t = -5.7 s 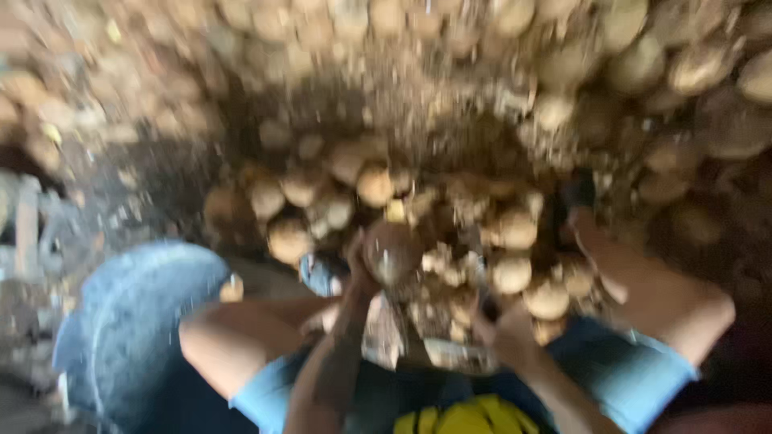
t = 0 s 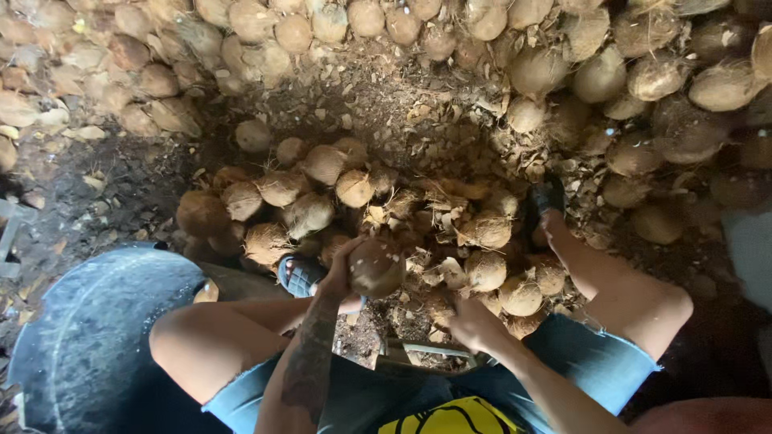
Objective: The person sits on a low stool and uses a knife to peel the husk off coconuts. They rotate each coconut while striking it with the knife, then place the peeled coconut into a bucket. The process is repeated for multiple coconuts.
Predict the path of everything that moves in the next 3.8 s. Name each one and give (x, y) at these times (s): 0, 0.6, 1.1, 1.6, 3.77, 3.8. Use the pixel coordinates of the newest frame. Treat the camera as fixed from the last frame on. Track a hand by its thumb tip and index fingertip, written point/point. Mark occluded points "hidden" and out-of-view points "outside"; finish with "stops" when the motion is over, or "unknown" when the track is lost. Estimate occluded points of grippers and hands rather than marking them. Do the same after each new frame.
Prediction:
brown coconut with white chipped spots: (376, 268) (372, 256) (374, 254) (369, 254) (384, 257) (381, 256)
large curved knife: (432, 293) (452, 301) (425, 293) (407, 273) (443, 277) (445, 275)
left hand: (362, 241)/(376, 244) (344, 240)/(372, 239) (352, 240)/(377, 242) (345, 240)/(374, 239) (353, 248)/(381, 241) (355, 246)/(380, 241)
right hand: (457, 326)/(450, 309) (455, 329)/(448, 301) (434, 324)/(441, 337) (442, 323)/(434, 318) (439, 326)/(457, 332) (439, 326)/(453, 332)

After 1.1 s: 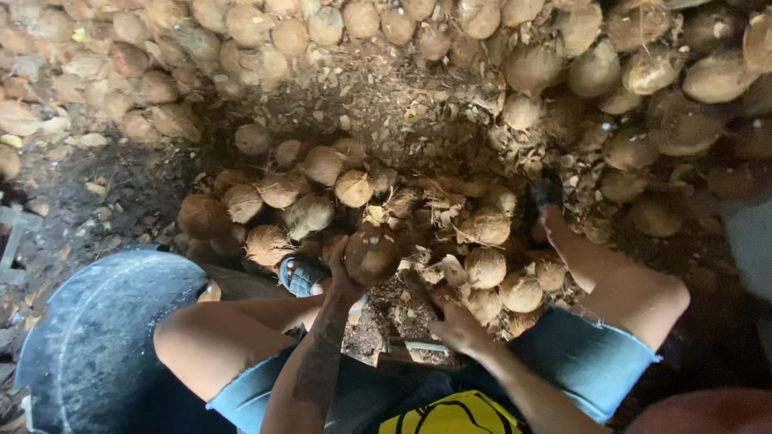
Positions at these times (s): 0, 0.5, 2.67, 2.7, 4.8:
large curved knife: (422, 295) (404, 275) (440, 279) (442, 276) (458, 308)
right hand: (432, 326)/(439, 339) (439, 325)/(432, 320) (436, 327)/(454, 333) (436, 327)/(450, 333) (449, 326)/(460, 338)

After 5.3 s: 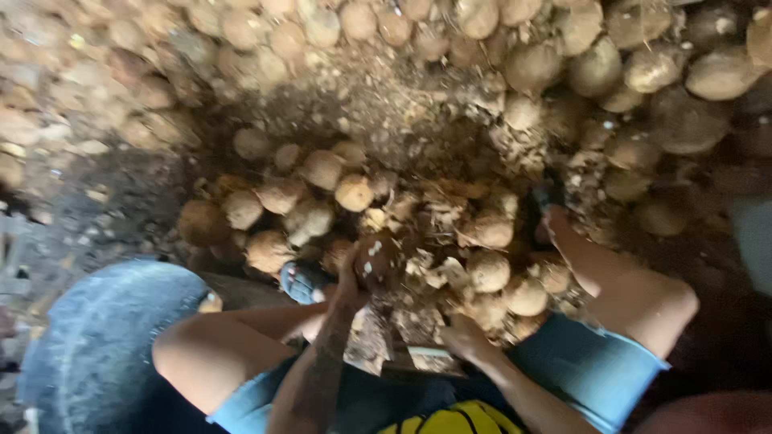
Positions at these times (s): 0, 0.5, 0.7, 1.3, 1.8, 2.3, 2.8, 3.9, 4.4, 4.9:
large curved knife: (442, 313) (428, 300) (453, 296) (441, 281) (435, 313) (425, 303) (528, 386) (507, 290) (424, 283) (429, 298)
right hand: (439, 337)/(445, 339) (439, 330)/(440, 336) (448, 320)/(448, 324) (434, 327)/(438, 332) (442, 346)/(446, 354) (432, 340)/(443, 348) (459, 335)/(458, 347) (482, 307)/(465, 316) (422, 350)/(436, 363) (445, 325)/(454, 335)

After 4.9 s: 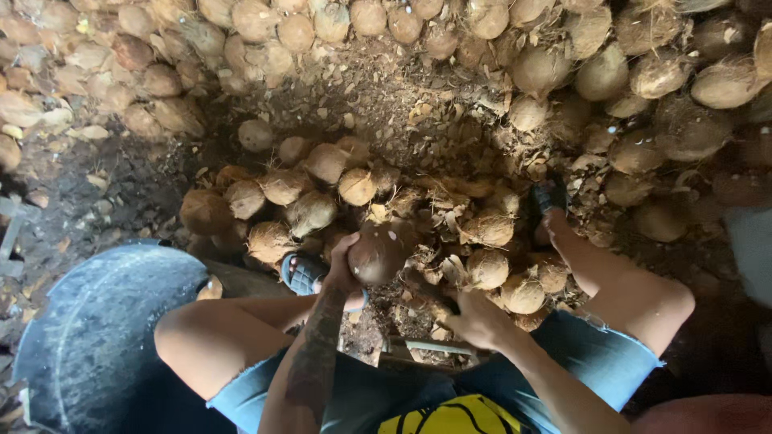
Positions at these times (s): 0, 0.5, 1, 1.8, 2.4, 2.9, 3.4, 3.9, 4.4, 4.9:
brown coconut with white chipped spots: (376, 254) (380, 258) (371, 245) (375, 251) (378, 254) (380, 257) (383, 253) (384, 254) (379, 272) (287, 217)
large curved knife: (428, 292) (425, 306) (439, 280) (425, 291) (432, 288) (438, 291) (423, 298) (457, 226) (446, 214) (433, 217)
left hand: (359, 238)/(377, 243) (365, 235)/(382, 245) (344, 235)/(379, 233) (350, 236)/(377, 236) (359, 237)/(379, 244) (357, 241)/(381, 239) (364, 233)/(378, 239) (367, 239)/(380, 249) (360, 256)/(377, 263) (242, 194)/(276, 196)
right hand: (444, 318)/(452, 329) (447, 331)/(452, 334) (446, 324)/(444, 327) (438, 318)/(429, 306) (432, 322)/(442, 332) (438, 309)/(432, 300) (438, 325)/(434, 303) (448, 283)/(459, 267) (444, 259)/(453, 256) (308, 211)/(315, 200)

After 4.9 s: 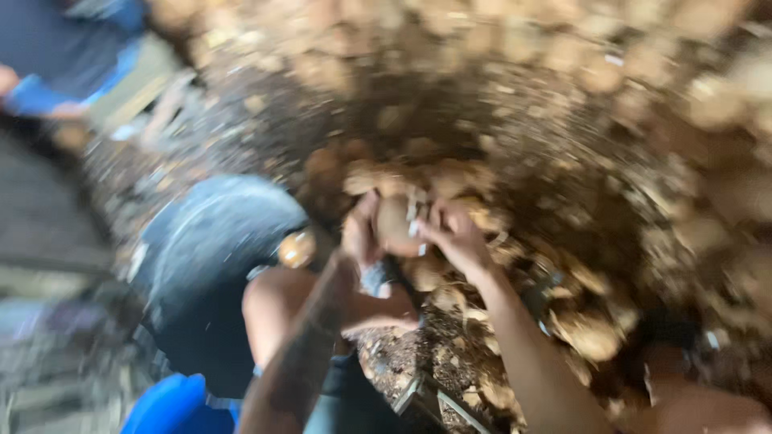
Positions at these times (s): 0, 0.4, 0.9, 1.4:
brown coconut with white chipped spots: (399, 224) (220, 189) (292, 245) (311, 250)
left hand: (374, 187)/(398, 199) (148, 197)/(207, 181) (231, 252)/(284, 239) (257, 263)/(299, 244)
right hand: (421, 229)/(431, 221) (222, 188)/(237, 156) (270, 252)/(298, 233) (318, 253)/(325, 237)

